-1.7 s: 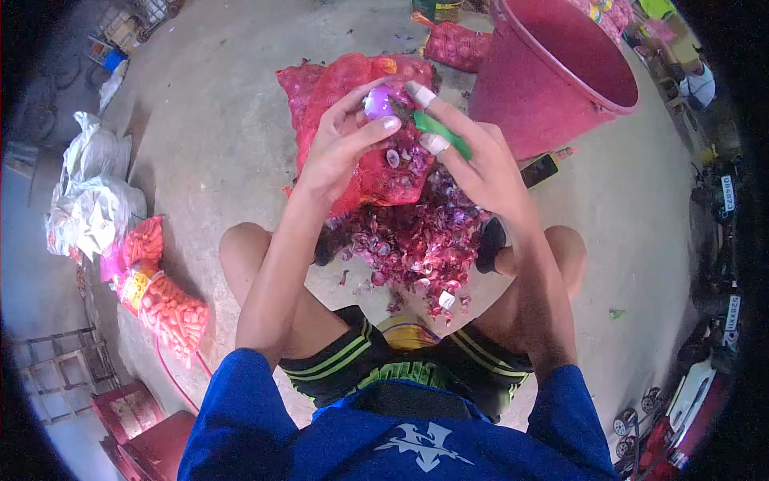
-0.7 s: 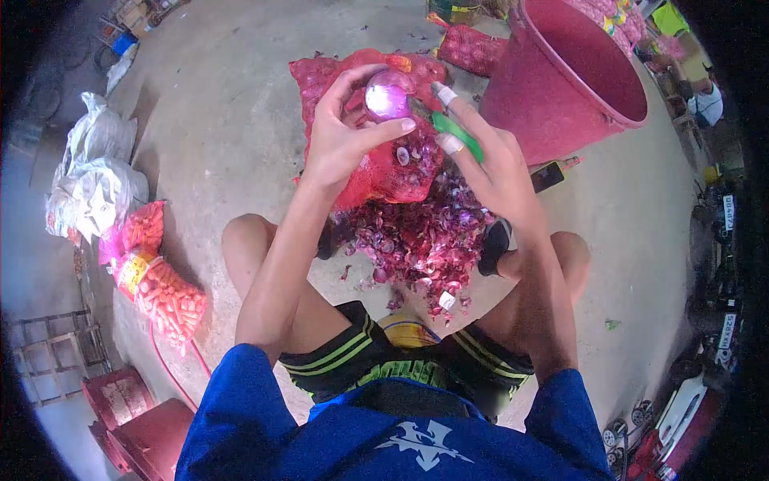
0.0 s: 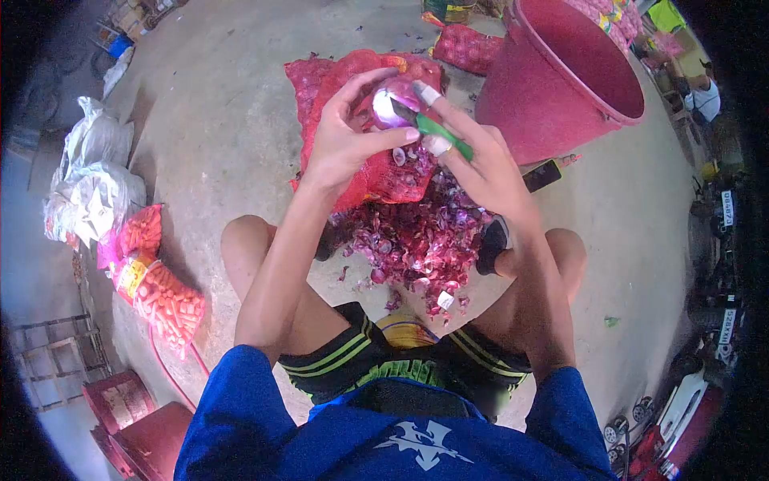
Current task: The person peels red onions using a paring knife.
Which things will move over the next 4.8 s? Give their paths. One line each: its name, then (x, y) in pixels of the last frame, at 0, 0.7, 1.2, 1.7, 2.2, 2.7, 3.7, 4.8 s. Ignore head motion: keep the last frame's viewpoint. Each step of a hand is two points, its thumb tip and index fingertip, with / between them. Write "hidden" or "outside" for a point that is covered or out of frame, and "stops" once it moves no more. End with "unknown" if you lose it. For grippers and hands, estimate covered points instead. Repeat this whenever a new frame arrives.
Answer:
red onion: (395, 103) (392, 105) (391, 113) (393, 105) (405, 107) (414, 119) (415, 119) (404, 107)
green-handled paring knife: (430, 127) (442, 118) (433, 130) (431, 117) (449, 99) (489, 75) (466, 103) (515, 85)
left hand: (415, 135)/(395, 71) (411, 130)/(389, 72) (409, 143)/(393, 78) (406, 131)/(391, 75) (418, 129)/(405, 80) (418, 135)/(416, 81) (394, 96)/(408, 81) (407, 126)/(398, 79)
right hand: (442, 141)/(432, 87) (449, 134)/(430, 96) (447, 141)/(437, 88) (441, 141)/(423, 95) (455, 112)/(443, 77) (484, 86)/(481, 58) (413, 147)/(463, 61) (475, 98)/(509, 63)

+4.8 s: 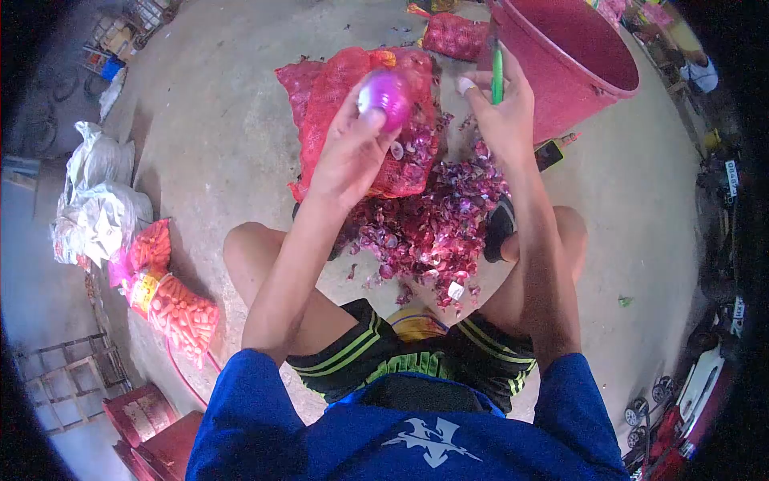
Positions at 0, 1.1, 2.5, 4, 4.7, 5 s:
red onion: (384, 100) (350, 85) (363, 94) (368, 99) (372, 100) (385, 100)
green-handled paring knife: (497, 66) (413, 101) (416, 114) (416, 127) (425, 97) (439, 79)
left hand: (387, 119)/(377, 74) (341, 90)/(341, 67) (335, 85)/(357, 73) (362, 106)/(365, 78) (374, 100)/(364, 76) (398, 119)/(377, 74)
right hand: (457, 83)/(490, 44) (421, 117)/(420, 69) (430, 129)/(424, 66) (425, 143)/(409, 83) (430, 116)/(411, 72) (446, 93)/(434, 54)

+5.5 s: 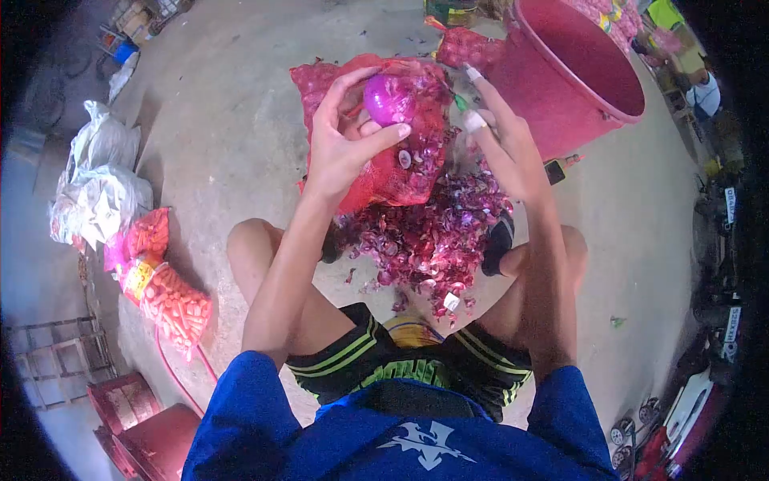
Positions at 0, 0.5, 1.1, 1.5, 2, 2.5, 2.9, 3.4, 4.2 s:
red onion: (389, 100) (389, 98) (433, 146) (433, 126) (417, 119) (384, 100) (402, 104) stops
green-handled paring knife: (461, 103) (470, 102) (510, 93) (502, 97) (506, 101) (484, 127) (466, 114) (438, 132) (431, 126)
left hand: (407, 130)/(375, 68) (401, 119)/(375, 70) (438, 177)/(433, 99) (431, 149)/(426, 89) (381, 95)/(425, 104) (347, 93)/(400, 94) (383, 96)/(390, 77) (400, 117)/(392, 80) (423, 132)/(391, 76)
right hand: (470, 119)/(472, 73) (483, 119)/(479, 91) (475, 111)/(496, 65) (484, 121)/(486, 67) (470, 129)/(476, 78) (478, 151)/(475, 103) (473, 135)/(472, 84) (456, 151)/(455, 85) (444, 145)/(456, 82)

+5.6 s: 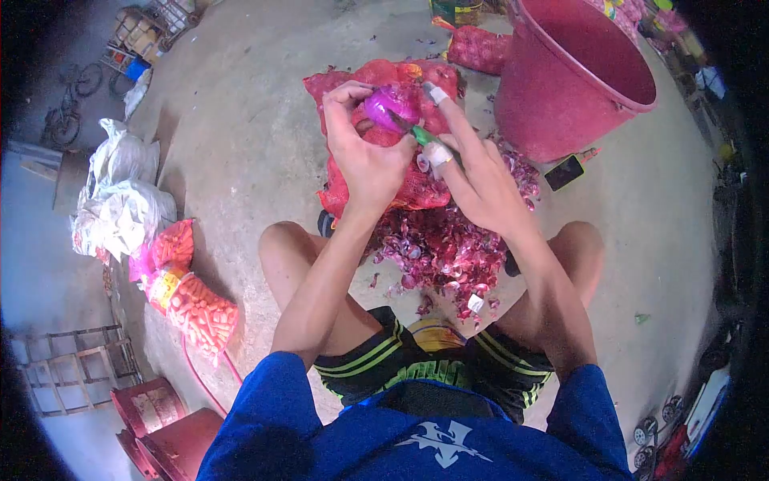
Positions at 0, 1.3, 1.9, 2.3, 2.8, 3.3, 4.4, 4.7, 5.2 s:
green-handled paring knife: (421, 135) (440, 127) (441, 132) hidden hidden hidden (523, 152) (523, 136) (462, 137)
red onion: hidden hidden hidden hidden hidden hidden hidden (416, 155) (433, 115)
left hand: (413, 121)/(367, 91) (404, 129)/(357, 79) (425, 141)/(385, 84) (428, 140)/(382, 89) (358, 94)/(404, 101) (588, 21)/outside (385, 163)/(385, 148) (413, 159)/(413, 142) (438, 135)/(420, 89)
right hand: (434, 153)/(441, 88) (452, 142)/(454, 78) (448, 145)/(453, 80) (469, 128)/(475, 92) (494, 148)/(499, 127) (496, 169)/(499, 151) (525, 161)/(527, 143) (529, 151)/(526, 134) (477, 156)/(482, 104)

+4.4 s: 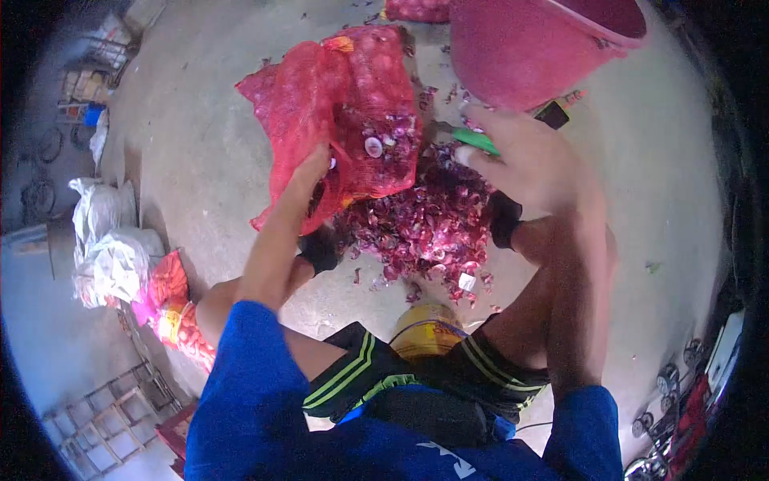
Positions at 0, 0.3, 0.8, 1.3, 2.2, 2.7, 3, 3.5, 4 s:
green-handled paring knife: (469, 137) (458, 123) (343, 169) (341, 168) (333, 149) (338, 137) (351, 106) (332, 149) (315, 191)
red onion: hidden (330, 172) (305, 142) (295, 153) (302, 162) (288, 161) (272, 156) (230, 172) (250, 174)
left hand: (333, 156)/(330, 139) (321, 183)/(328, 153) (312, 173)/(285, 106) (317, 183)/(278, 117) (293, 177)/(281, 125) (274, 191)/(279, 127) (296, 184)/(257, 114) (229, 201)/(225, 126) (286, 191)/(227, 149)
right hand: (472, 152)/(475, 120) (469, 146)/(463, 117) (371, 193)/(360, 108) (364, 192)/(339, 108) (355, 174)/(324, 121) (353, 161)/(330, 115) (358, 130)/(344, 88) (389, 107)/(398, 56) (339, 201)/(304, 133)

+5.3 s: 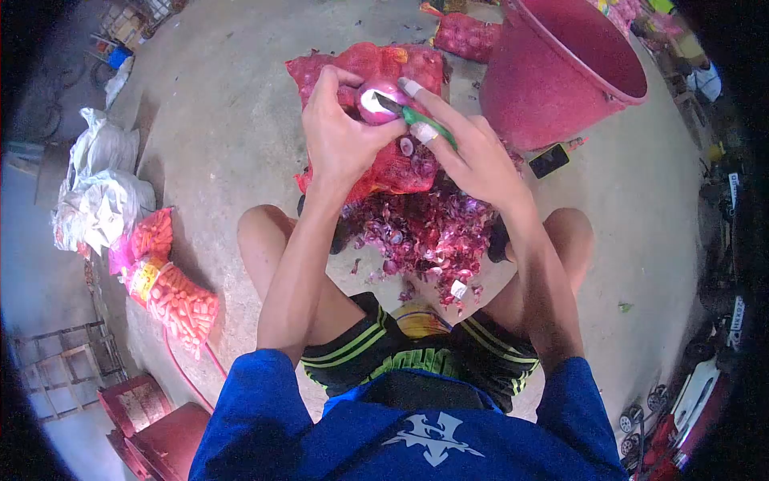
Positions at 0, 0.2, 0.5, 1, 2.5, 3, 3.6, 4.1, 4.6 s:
green-handled paring knife: (415, 117) (414, 104) (435, 82) (464, 84) (466, 96) (493, 86) (429, 118) (429, 113) (450, 93)
red onion: (381, 102) (383, 103) (381, 93) (371, 88) (415, 108) (408, 114) (398, 106) (393, 106) (394, 113)
left hand: (401, 117)/(359, 86) (407, 115)/(359, 86) (409, 112)/(368, 72) (371, 94)/(359, 67) (433, 125)/(414, 82) (416, 131)/(407, 82) (420, 125)/(394, 77) (414, 123)/(388, 78) (411, 129)/(387, 84)
right hand: (428, 132)/(413, 84) (427, 122)/(411, 81) (440, 98)/(432, 68) (452, 101)/(452, 63) (447, 122)/(463, 66) (477, 100)/(492, 68) (446, 132)/(426, 85) (441, 125)/(423, 84) (447, 107)/(432, 70)

